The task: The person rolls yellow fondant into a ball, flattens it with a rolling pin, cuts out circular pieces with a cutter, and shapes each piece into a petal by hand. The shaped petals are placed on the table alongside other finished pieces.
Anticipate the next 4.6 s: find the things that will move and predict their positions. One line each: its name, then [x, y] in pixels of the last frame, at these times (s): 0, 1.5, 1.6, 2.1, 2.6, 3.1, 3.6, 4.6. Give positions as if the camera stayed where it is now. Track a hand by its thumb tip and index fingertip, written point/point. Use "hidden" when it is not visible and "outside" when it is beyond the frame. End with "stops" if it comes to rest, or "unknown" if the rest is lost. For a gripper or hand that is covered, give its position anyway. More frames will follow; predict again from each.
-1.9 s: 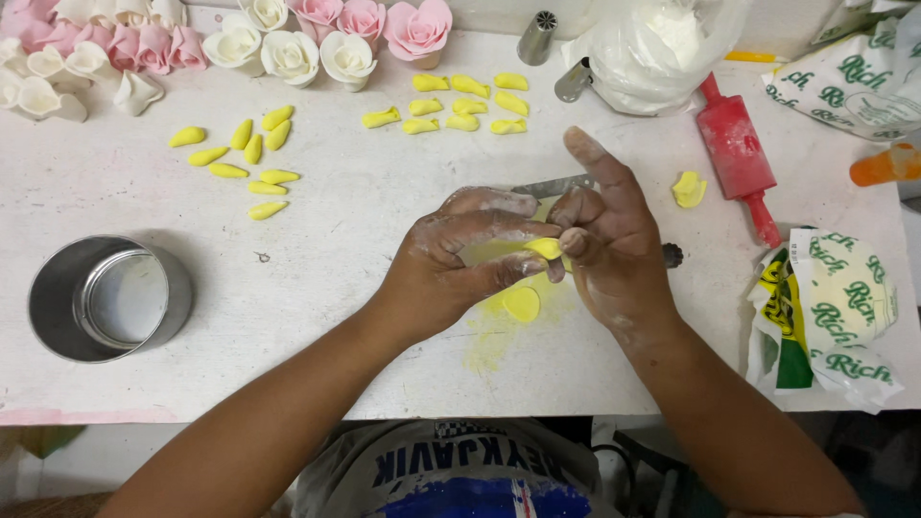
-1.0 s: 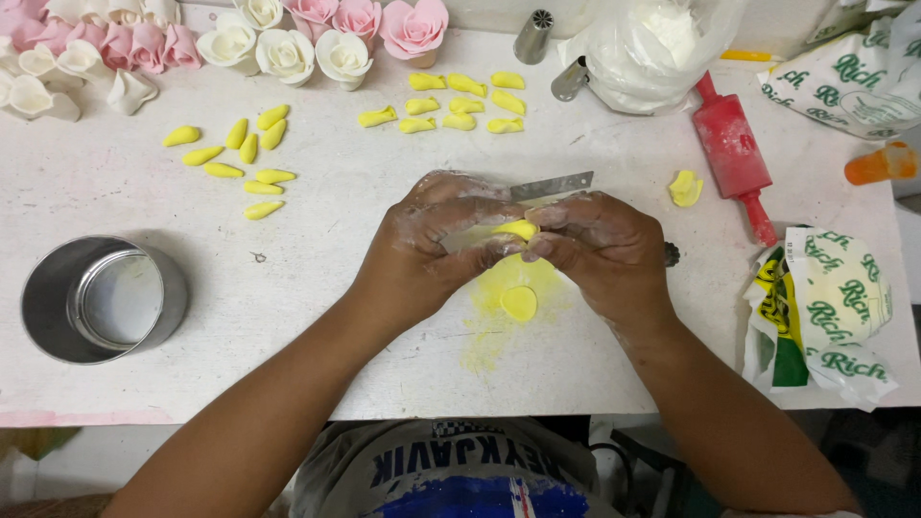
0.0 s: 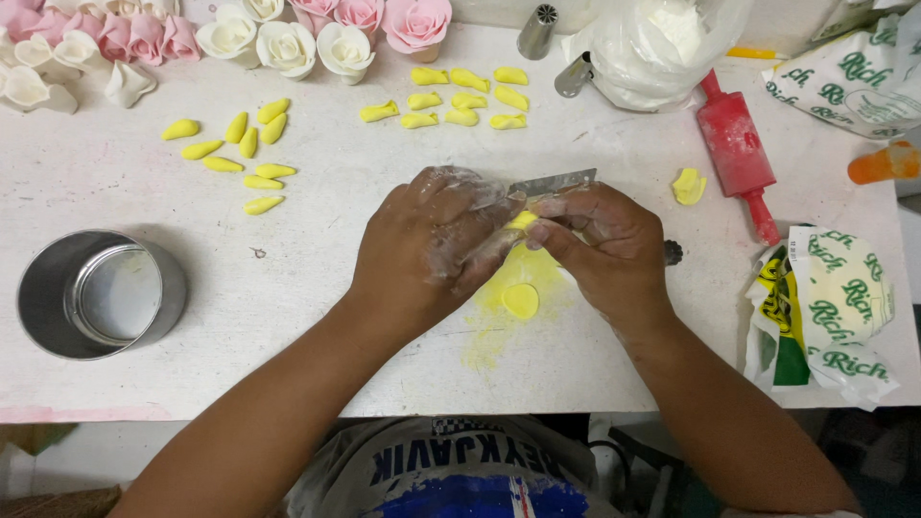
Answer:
yellow fondant rosebud: [522, 222] [464, 227] [464, 228] [449, 209] [389, 139] stops
yellow fondant cone: [273, 128] [273, 128] [273, 128] [273, 128] [273, 128] [273, 128] [280, 128] [521, 302]
left hand: [508, 235]/[518, 201] [473, 255]/[451, 215] [456, 246]/[451, 209] [438, 227]/[443, 192] [382, 153]/[372, 122] [255, 121]/[246, 107] [262, 134]/[252, 107] [518, 300]/[515, 284]
right hand: [532, 230]/[543, 211] [568, 223]/[575, 190] [565, 221]/[577, 192] [566, 230]/[573, 199] [558, 231]/[562, 182] [561, 232]/[562, 183] [562, 223]/[564, 186] [533, 311]/[538, 293]

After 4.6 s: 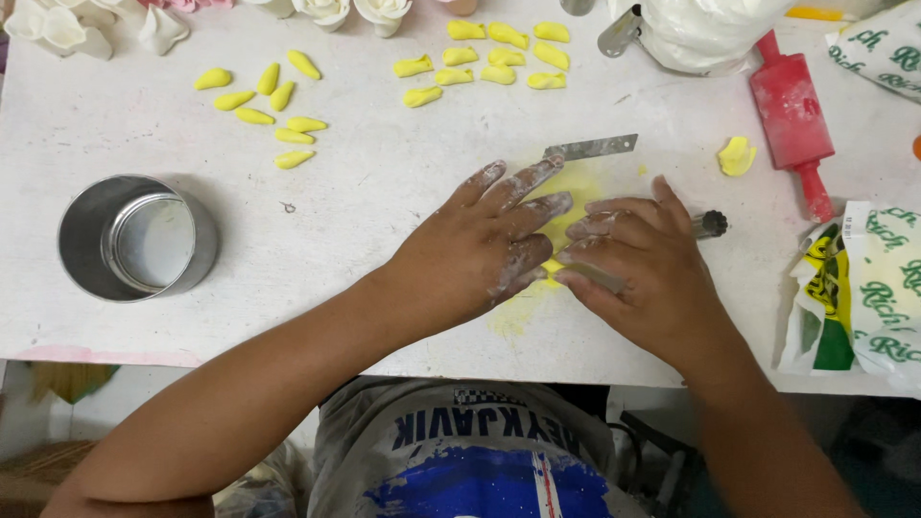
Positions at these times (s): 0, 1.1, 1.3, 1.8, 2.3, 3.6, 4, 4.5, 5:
yellow fondant cone: [551, 266] [546, 266] [552, 262] [550, 265] [545, 269] [556, 263] [558, 262] [535, 263] [533, 267]
left hand: [547, 263]/[545, 247] [531, 269]/[547, 242] [535, 263]/[547, 235] [527, 255]/[539, 230] [529, 262]/[534, 241] [536, 253]/[547, 229] [539, 266]/[541, 245] [539, 274]/[547, 248] [538, 280]/[548, 251]
right hand: [561, 277]/[568, 258] [562, 275]/[568, 258] [565, 275]/[572, 250] [558, 267]/[573, 255] [551, 274]/[563, 262] [590, 251]/[585, 240] [591, 270]/[568, 257] [588, 272]/[570, 262] [556, 284]/[565, 268]

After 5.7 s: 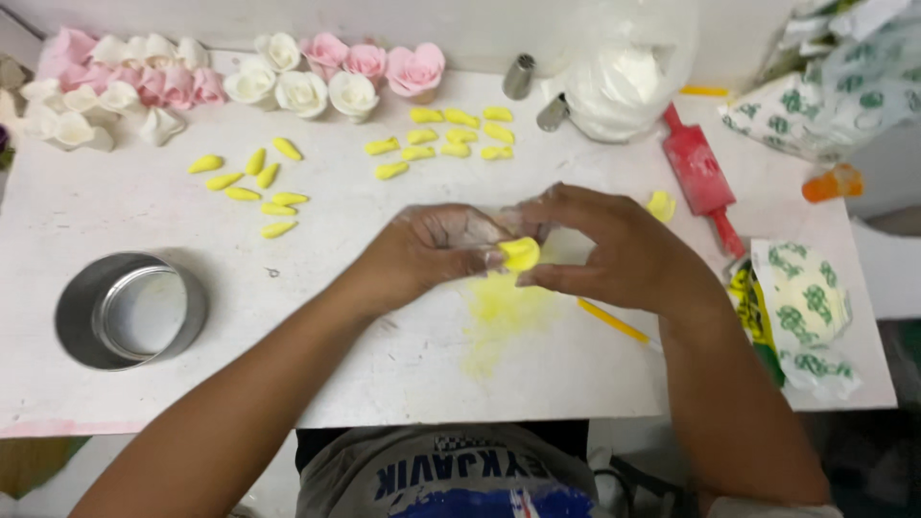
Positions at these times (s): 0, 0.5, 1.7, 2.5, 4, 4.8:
round yellow fondant petal: [521, 256] [520, 253] [513, 238] [494, 219] [482, 250] [479, 256]
left hand: [503, 256]/[508, 240] [499, 266]/[508, 248] [501, 261]/[504, 248] [487, 237]/[483, 210] [490, 266]/[489, 233] [486, 267]/[491, 235]
right hand: [534, 279]/[522, 219] [521, 274]/[517, 244] [516, 256]/[505, 222] [509, 231]/[501, 222] [506, 257]/[495, 253] [500, 262]/[498, 261]

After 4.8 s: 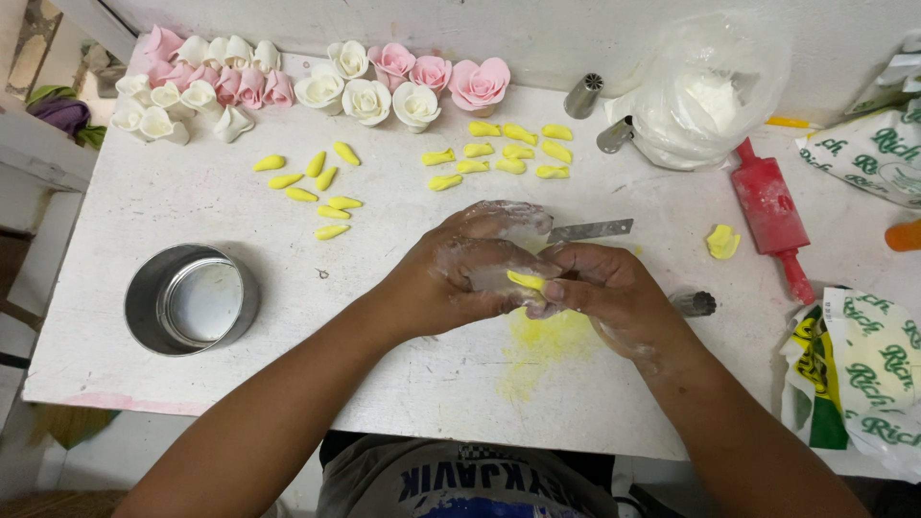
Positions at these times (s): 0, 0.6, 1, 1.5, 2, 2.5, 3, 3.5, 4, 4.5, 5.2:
round yellow fondant petal: [527, 281] [531, 281] [535, 288] [554, 251] [546, 255] [531, 272] [530, 275] [534, 254] [543, 270] [549, 283] [539, 265]
left hand: [535, 296]/[544, 263] [529, 296]/[536, 266] [524, 289]/[529, 276] [550, 288]/[553, 238] [547, 288]/[549, 236] [538, 296]/[541, 250] [529, 289]/[537, 256] [532, 271]/[534, 235] [534, 278]/[539, 248] [542, 294]/[545, 263] [539, 280]/[539, 246]
right hand: [545, 287]/[543, 285] [550, 282]/[538, 286] [549, 290]/[543, 291] [559, 267]/[555, 253] [555, 276]/[551, 272] [545, 273]/[542, 270] [544, 281]/[545, 275] [566, 258]/[556, 257] [564, 255]/[551, 258] [559, 267]/[540, 273] [561, 271]/[571, 254]

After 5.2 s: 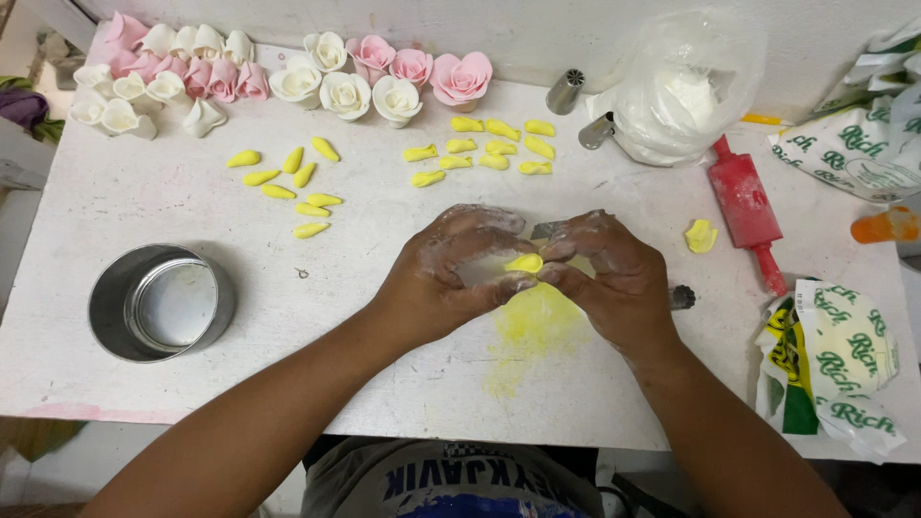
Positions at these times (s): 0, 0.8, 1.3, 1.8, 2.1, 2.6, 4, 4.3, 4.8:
round yellow fondant petal: [525, 263] [511, 275] [496, 290] [495, 292] [503, 293] [506, 289] [500, 291] [504, 293] [574, 149]
left hand: [525, 278]/[525, 244] [510, 289]/[516, 262] [464, 259]/[473, 228] [471, 275]/[481, 252] [489, 300]/[495, 268] [490, 296]/[490, 272] [363, 136]/[372, 124] [390, 155]/[395, 132] [420, 184]/[422, 160]
right hand: [547, 268]/[556, 251] [584, 240]/[577, 203] [518, 306]/[529, 284] [511, 304]/[515, 282] [518, 306]/[518, 281] [511, 301]/[519, 282] [499, 309]/[499, 282] [504, 306]/[501, 284] [571, 161]/[583, 147]

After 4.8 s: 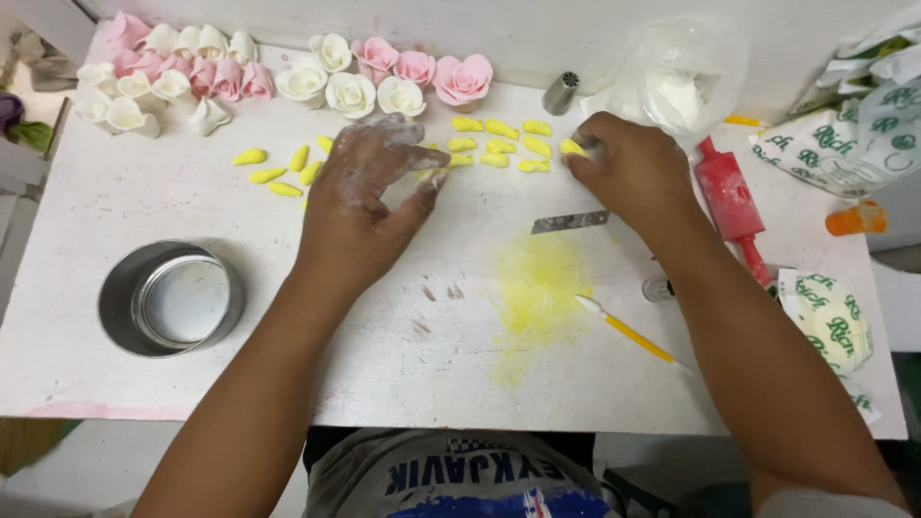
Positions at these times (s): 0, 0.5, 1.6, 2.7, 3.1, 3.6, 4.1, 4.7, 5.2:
yellow fondant scrap lump: hidden hidden [641, 236] [547, 335] [553, 319] [560, 302] [554, 301] [546, 298] hidden
left hand: [435, 179]/[438, 156] [450, 193]/[449, 171] [519, 272]/[521, 222] [537, 345]/[536, 325] [523, 320]/[514, 312] [547, 311]/[540, 271] [533, 287]/[522, 280] [541, 322]/[534, 287] [514, 318]/[511, 310]
right hand: [571, 159]/[582, 146] [566, 149]/[575, 136] [644, 253]/[647, 204] [572, 277]/[544, 195] [522, 308]/[513, 212] [698, 246]/[634, 187] [549, 262]/[554, 167] [675, 248]/[623, 196] [567, 311]/[553, 198]

